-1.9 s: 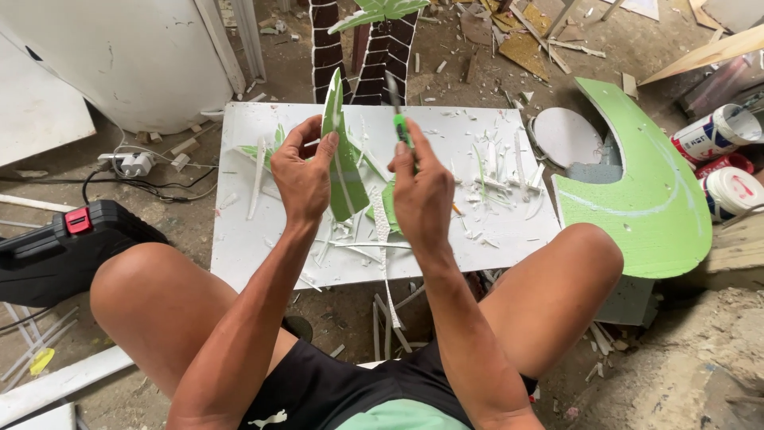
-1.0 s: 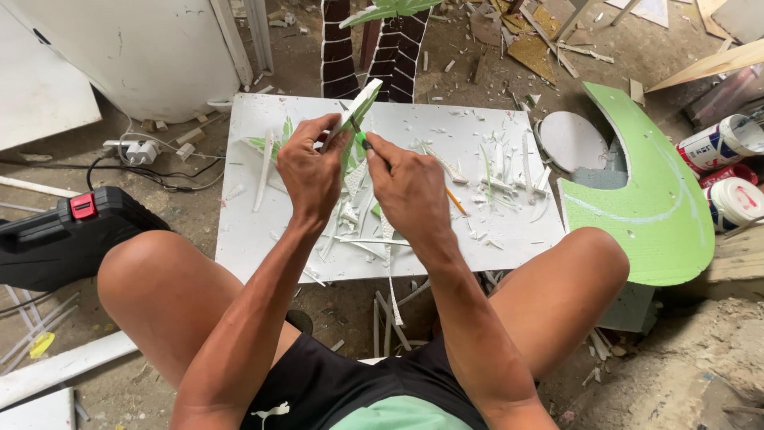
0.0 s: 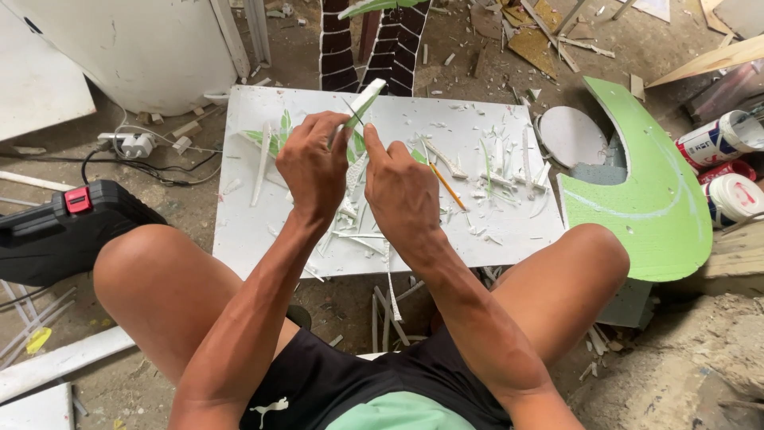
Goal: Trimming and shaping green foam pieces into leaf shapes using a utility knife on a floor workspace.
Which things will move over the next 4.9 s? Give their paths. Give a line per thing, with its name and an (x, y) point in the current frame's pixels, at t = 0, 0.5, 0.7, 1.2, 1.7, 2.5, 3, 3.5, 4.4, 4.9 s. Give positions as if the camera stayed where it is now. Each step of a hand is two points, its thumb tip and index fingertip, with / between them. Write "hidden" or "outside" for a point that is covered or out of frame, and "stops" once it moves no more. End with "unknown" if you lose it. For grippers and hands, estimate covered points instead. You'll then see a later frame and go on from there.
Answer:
long green foam leaf: (356, 119) (360, 149) (365, 146) (369, 117) (378, 118) (367, 111) (366, 114) (373, 126) (382, 125) (383, 100)
green utility knife: (364, 129) (398, 153) (403, 147) (399, 133) (378, 127) (371, 137) (364, 131) (399, 161) (401, 165) (391, 128)
left hand: (348, 123)/(351, 117) (360, 126)/(346, 109) (367, 130)/(354, 113) (357, 132)/(349, 117) (363, 138)/(362, 119) (351, 132)/(348, 116) (351, 135)/(348, 120) (363, 140)/(358, 118) (354, 132)/(369, 132) (363, 138)/(362, 120)
right hand: (379, 154)/(366, 125) (377, 167)/(395, 151) (383, 156)/(402, 143) (399, 150)/(406, 126) (383, 145)/(380, 127) (380, 156)/(374, 132) (373, 161)/(368, 136) (383, 168)/(407, 153) (388, 170)/(401, 152) (396, 147)/(398, 128)

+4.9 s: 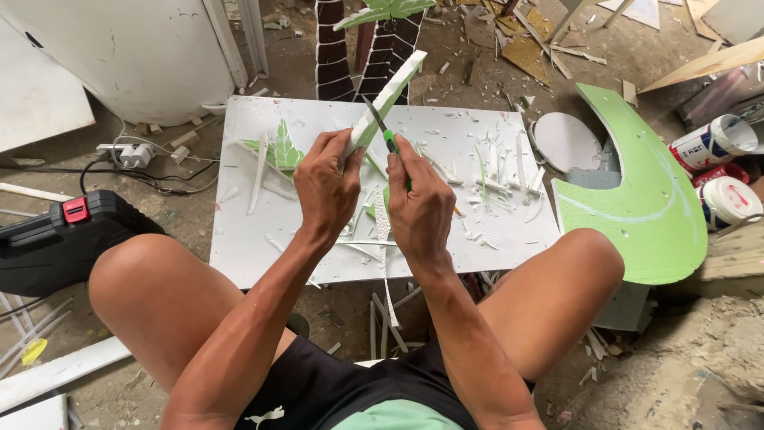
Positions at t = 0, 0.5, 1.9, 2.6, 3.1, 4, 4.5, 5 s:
long green foam leaf: (380, 110) (379, 111) (381, 164) (374, 137) (375, 127) stops
left hand: (361, 147)/(359, 129) (359, 147)/(359, 129) (362, 178)/(374, 159) (353, 163)/(351, 145) (354, 156)/(353, 138) (353, 151)/(357, 134) (350, 151)/(353, 132) (348, 154)/(349, 133)
right hand: (393, 155)/(395, 137) (390, 160)/(389, 143) (402, 161)/(400, 163) (408, 149)/(403, 142) (396, 157)/(394, 146) (396, 163)/(391, 152) (406, 155)/(399, 148) (389, 149)/(389, 133)

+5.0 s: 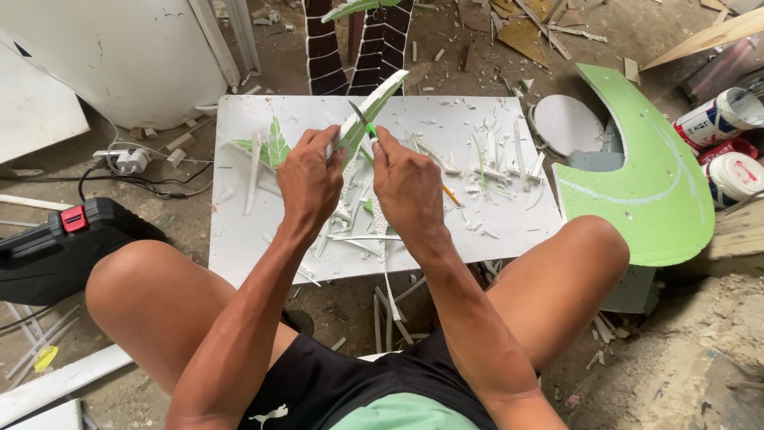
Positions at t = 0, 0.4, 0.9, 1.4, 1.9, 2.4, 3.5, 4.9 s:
long green foam leaf: (364, 116) (360, 114) (364, 129) (379, 141) (370, 121) (370, 119) (361, 114) (359, 130)
green utility knife: (370, 129) (363, 146) (432, 112) (455, 114) (374, 143) (374, 142) (383, 155) (385, 136)
left hand: (339, 151)/(339, 130) (335, 147)/(335, 126) (347, 147)/(347, 132) (367, 163)/(365, 144) (350, 154)/(347, 134) (350, 153)/(345, 131) (340, 144)/(336, 124) (345, 148)/(339, 132)
right hand: (378, 144)/(378, 127) (369, 166)/(370, 147) (431, 131)/(431, 126) (437, 122)/(454, 118) (379, 162)/(378, 140) (379, 163)/(379, 138) (389, 174)/(387, 152) (389, 152)/(388, 133)

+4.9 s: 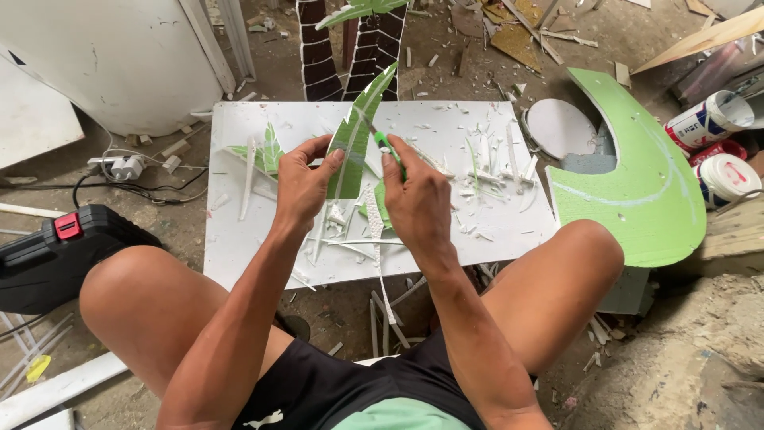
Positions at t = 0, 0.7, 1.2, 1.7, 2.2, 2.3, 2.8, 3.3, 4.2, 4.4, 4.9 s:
long green foam leaf: (356, 134) (360, 129) (362, 128) (362, 126) (355, 125) (355, 125) (354, 122) (346, 124) (363, 117) stops
green utility knife: (381, 140) (369, 124) (372, 133) (367, 138) (388, 125) (374, 131) (357, 138) (383, 142) (370, 134) (367, 132) (361, 135)
right hand: (385, 156)/(385, 137) (377, 139)/(375, 120) (379, 151)/(377, 133) (377, 156)/(375, 138) (397, 145)/(398, 125) (381, 152)/(382, 129) (365, 158)/(363, 135) (391, 170)/(389, 143) (378, 155)/(377, 132) (374, 151)/(373, 128) (366, 157)/(366, 131)

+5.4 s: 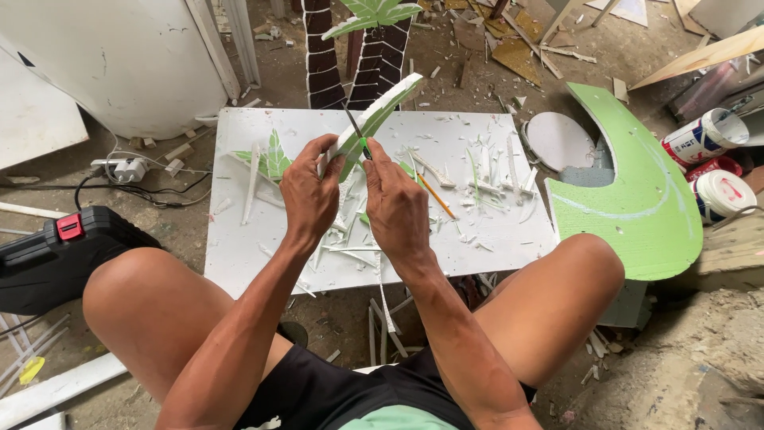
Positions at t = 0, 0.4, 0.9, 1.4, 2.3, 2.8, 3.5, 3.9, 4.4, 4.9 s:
green utility knife: (363, 142) (364, 141) (364, 141) (369, 149) (377, 145) (374, 147) (420, 117) (391, 146) (363, 147) (361, 147)
right hand: (368, 164)/(369, 138) (370, 162)/(369, 137) (369, 163)/(370, 138) (378, 172)/(376, 150) (382, 161)/(382, 142) (380, 163)/(380, 145) (423, 133)/(424, 119) (392, 160)/(394, 143) (371, 163)/(370, 145) (369, 166)/(365, 145)

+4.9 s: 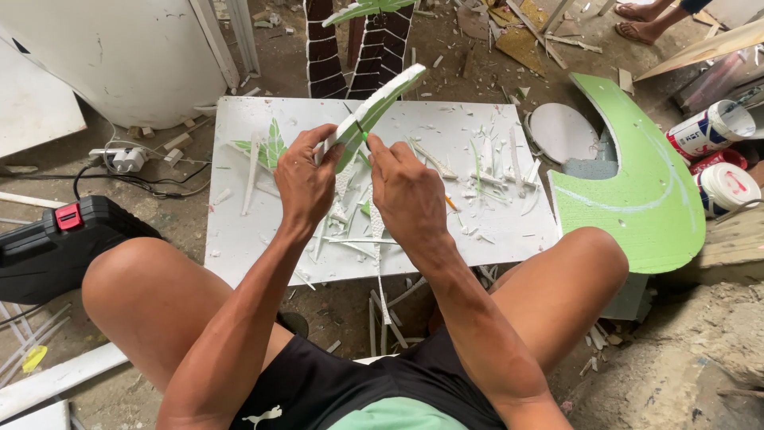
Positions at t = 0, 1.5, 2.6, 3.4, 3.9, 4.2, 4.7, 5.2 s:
long green foam leaf: (370, 115) (371, 116) (376, 121) (366, 118) (370, 117) (373, 117) (354, 128) (362, 126)
green utility knife: (364, 136) (377, 134) (377, 141) (408, 144) (368, 135) (375, 140) (444, 110) (392, 148)
right hand: (372, 156)/(368, 134) (381, 152)/(382, 132) (383, 156)/(380, 139) (418, 161)/(413, 140) (377, 152)/(374, 133) (385, 156)/(380, 140) (444, 128)/(440, 125) (393, 164)/(396, 147)

